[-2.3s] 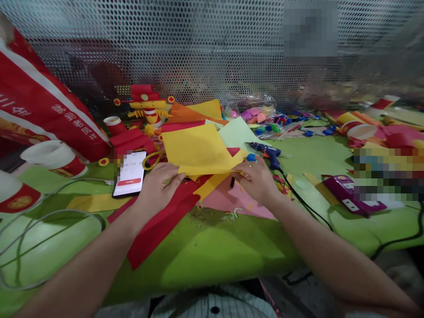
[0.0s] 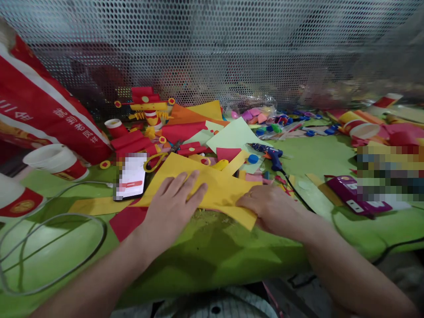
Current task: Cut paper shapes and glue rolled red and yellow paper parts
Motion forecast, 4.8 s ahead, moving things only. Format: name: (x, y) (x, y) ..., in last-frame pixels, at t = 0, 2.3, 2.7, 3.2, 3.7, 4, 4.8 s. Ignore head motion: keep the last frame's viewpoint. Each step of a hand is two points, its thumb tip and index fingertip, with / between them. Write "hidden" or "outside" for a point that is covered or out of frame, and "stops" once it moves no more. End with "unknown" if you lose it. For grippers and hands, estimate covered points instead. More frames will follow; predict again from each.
yellow paper sheet: (202, 187) (213, 203) stops
left hand: (187, 199)/(202, 189) (182, 203)/(175, 180) (182, 208)/(200, 196) (207, 225)/(214, 209) (207, 226)/(212, 209) (207, 224)/(212, 208) (208, 242)/(211, 239)
right hand: (251, 211)/(242, 213) (248, 206)/(237, 204) (247, 207)/(239, 204) (248, 208)/(239, 204) (247, 208)/(238, 203) (242, 216)/(234, 211) (235, 242)/(226, 240)

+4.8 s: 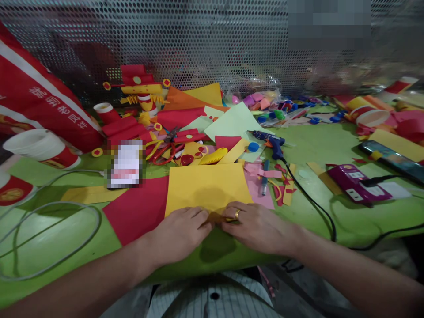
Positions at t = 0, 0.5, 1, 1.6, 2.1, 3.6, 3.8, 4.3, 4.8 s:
yellow paper sheet: (209, 192) (209, 193) (209, 194) (210, 195) (197, 193) (170, 201) (173, 196) (174, 204) (174, 204)
yellow utility knife: (213, 156) (213, 156) (213, 156) (213, 156) (213, 156) (255, 153) (264, 169) (257, 176) (268, 150)
left hand: (203, 229)/(207, 227) (187, 227)/(200, 227) (160, 227)/(182, 228) (149, 230)/(169, 229) (210, 231)/(217, 215) (190, 220)/(205, 202) (206, 213)/(208, 209) (205, 202)/(207, 184) (205, 201)/(208, 186)
right hand: (230, 230)/(222, 228) (237, 228)/(225, 227) (259, 222)/(246, 225) (267, 223)/(254, 222) unknown

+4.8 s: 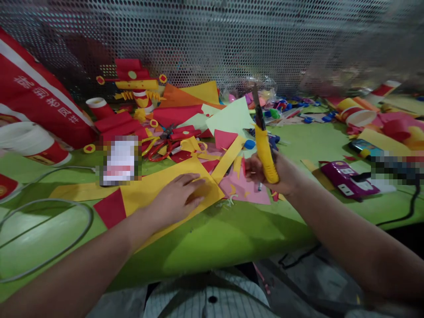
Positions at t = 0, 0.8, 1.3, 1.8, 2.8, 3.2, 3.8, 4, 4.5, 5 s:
yellow utility knife: (264, 146) (267, 109) (264, 137) (254, 176) (256, 191) (253, 190) (249, 189) (245, 189) (246, 191) (246, 194)
left hand: (201, 197)/(205, 182) (197, 156)/(196, 146) unknown
right hand: (257, 138)/(261, 164) (271, 108)/(252, 135) (277, 124)/(256, 141) (261, 184)/(245, 171) (272, 193)/(252, 184) (273, 191)/(254, 184) (260, 193)/(247, 186) (256, 191)/(239, 186) (256, 195)/(241, 187) (258, 196)/(240, 189)

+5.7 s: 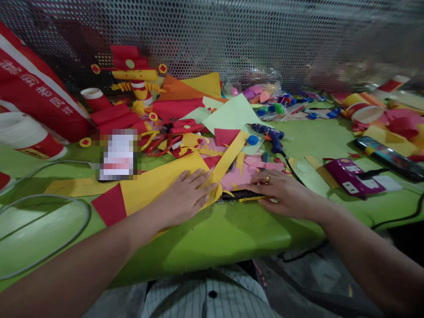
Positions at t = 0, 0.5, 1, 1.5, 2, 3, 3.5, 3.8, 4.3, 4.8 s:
yellow paper sheet: (170, 193) (171, 196) (173, 194) (174, 194) (178, 188) hidden hidden (181, 186) stops
yellow utility knife: (244, 194) (243, 195) (241, 198) (242, 197) (239, 189) (238, 184) (236, 187) (233, 190) (227, 195) (223, 202)
left hand: (209, 198)/(216, 186) (201, 197)/(210, 185) (202, 200)/(211, 186) (203, 199)/(211, 185) (208, 190)/(214, 177) unknown
right hand: (263, 196)/(239, 190) (261, 198)/(238, 191) (259, 199)/(237, 193) (259, 198)/(237, 192) (253, 192)/(240, 183) (255, 183)/(231, 177) (243, 193)/(231, 182) (243, 193)/(229, 184) (247, 194)/(227, 188) (243, 198)/(221, 194)

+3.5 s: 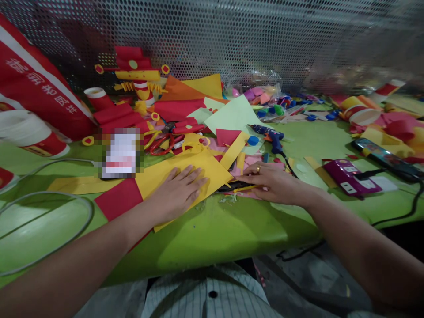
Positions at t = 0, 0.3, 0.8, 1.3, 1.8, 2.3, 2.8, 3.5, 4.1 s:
yellow utility knife: (237, 186) (234, 188) (228, 194) (224, 201) (230, 191) (228, 189) (226, 189) (221, 192) (221, 196)
right hand: (244, 192)/(232, 181) (244, 192)/(230, 183) (248, 193)/(228, 187) (244, 196)/(222, 193) (253, 193)/(231, 186) (244, 190)/(225, 183) (237, 191)/(218, 184) (236, 191)/(217, 186) (234, 196)/(214, 190)

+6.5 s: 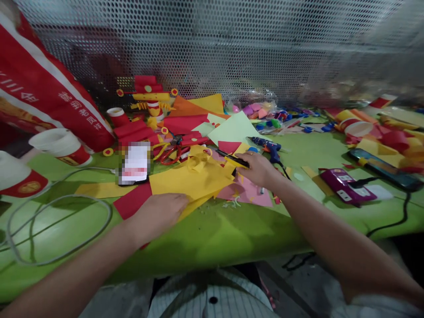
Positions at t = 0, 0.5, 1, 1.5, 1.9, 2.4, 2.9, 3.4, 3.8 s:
yellow paper sheet: (190, 183) (168, 146) (226, 157) (204, 170) (196, 161) (195, 169) stops
left hand: (183, 207)/(188, 206) (147, 168)/(147, 170) (193, 180)/(206, 178) (175, 177)/(188, 168) (184, 187)/(192, 187) (191, 194)/(182, 202) (193, 193)/(183, 204) (188, 188)/(192, 188) (194, 200)/(191, 193)

